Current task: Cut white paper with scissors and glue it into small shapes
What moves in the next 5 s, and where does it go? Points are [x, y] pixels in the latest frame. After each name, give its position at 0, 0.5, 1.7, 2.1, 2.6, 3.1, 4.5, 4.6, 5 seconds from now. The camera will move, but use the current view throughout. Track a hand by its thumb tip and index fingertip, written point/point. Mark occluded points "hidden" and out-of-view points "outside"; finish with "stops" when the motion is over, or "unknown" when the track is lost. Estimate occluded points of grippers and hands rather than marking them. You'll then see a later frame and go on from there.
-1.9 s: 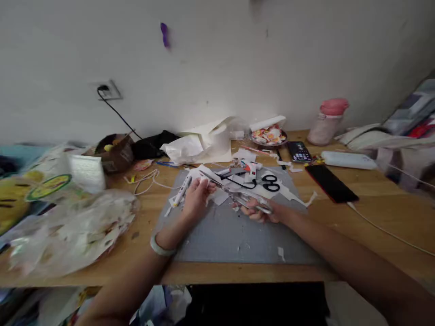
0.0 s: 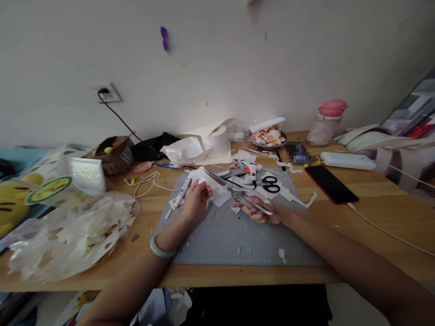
right hand: [248, 201]/[235, 208] [248, 201]/[238, 211] [242, 209]/[235, 210] [252, 199]/[236, 209] [246, 204]/[235, 210] [243, 202]/[235, 210] [240, 208]/[233, 210] [240, 205]/[234, 209] [243, 209]/[235, 212]

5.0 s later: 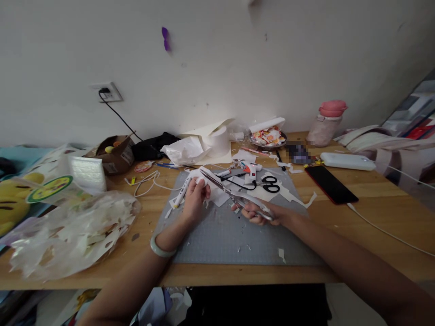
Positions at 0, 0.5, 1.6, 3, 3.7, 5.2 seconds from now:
right hand: [243, 210]/[235, 213] [243, 203]/[237, 209] [253, 207]/[237, 214] [247, 207]/[234, 212] stops

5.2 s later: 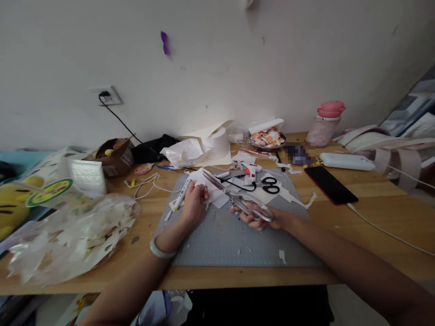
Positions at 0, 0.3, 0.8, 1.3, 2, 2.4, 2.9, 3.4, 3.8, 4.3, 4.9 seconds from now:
right hand: [247, 205]/[234, 214] [246, 205]/[234, 215] [244, 209]/[232, 217] [239, 213]/[233, 216] [238, 207]/[234, 216] [239, 221]/[234, 217] [241, 218]/[235, 216] [250, 211]/[235, 218] [245, 219]/[234, 218] [241, 220]/[234, 217] [246, 210]/[235, 217]

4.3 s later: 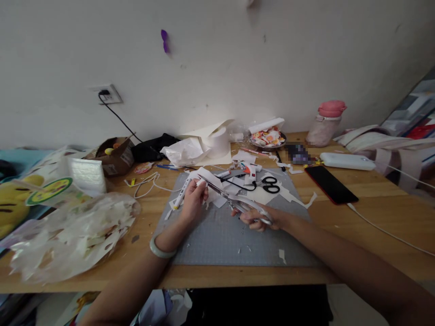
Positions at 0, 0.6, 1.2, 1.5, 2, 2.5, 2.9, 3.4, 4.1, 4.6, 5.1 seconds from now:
left hand: [207, 182]/[203, 188] [205, 181]/[203, 188] [205, 180]/[203, 188] [198, 177]/[198, 185] [200, 179]/[200, 186] [207, 181]/[204, 189] [208, 182]/[205, 188] [207, 182]/[205, 186] [208, 183]/[205, 188] [210, 184]/[206, 189] [206, 184]/[203, 185]
right hand: [241, 219]/[234, 217] [246, 209]/[235, 216] [250, 206]/[235, 217] [250, 209]/[233, 218] [248, 210]/[233, 218] [242, 220]/[233, 216] [240, 219]/[233, 217] [240, 214]/[234, 216] [247, 208]/[234, 217] [242, 221]/[234, 215] [249, 206]/[234, 214]

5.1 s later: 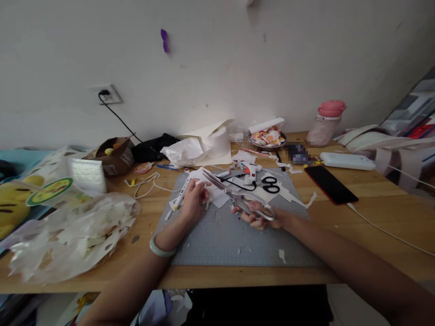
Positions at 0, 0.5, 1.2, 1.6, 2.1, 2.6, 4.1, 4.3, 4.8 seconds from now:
right hand: [249, 206]/[234, 214] [249, 208]/[234, 216] [243, 216]/[233, 216] [241, 221]/[233, 215] [245, 208]/[234, 214] [247, 202]/[234, 214] [249, 204]/[240, 218] [247, 211]/[241, 218] [247, 224]/[242, 217]

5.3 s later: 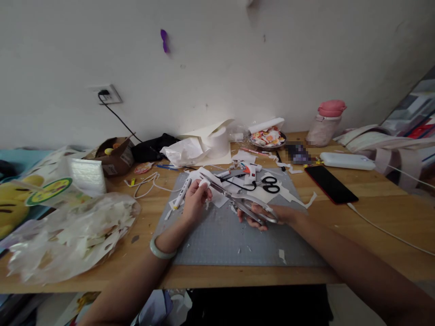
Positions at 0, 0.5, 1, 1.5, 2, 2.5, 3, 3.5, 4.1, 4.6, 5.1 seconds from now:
right hand: [254, 208]/[241, 218] [248, 224]/[243, 218] [253, 205]/[243, 221] [250, 226]/[242, 218] [257, 196]/[243, 216] [257, 205]/[239, 218] [254, 208]/[241, 220] [253, 207]/[238, 219] [253, 210]/[240, 219] [248, 221]/[241, 217] [244, 220]/[242, 218]

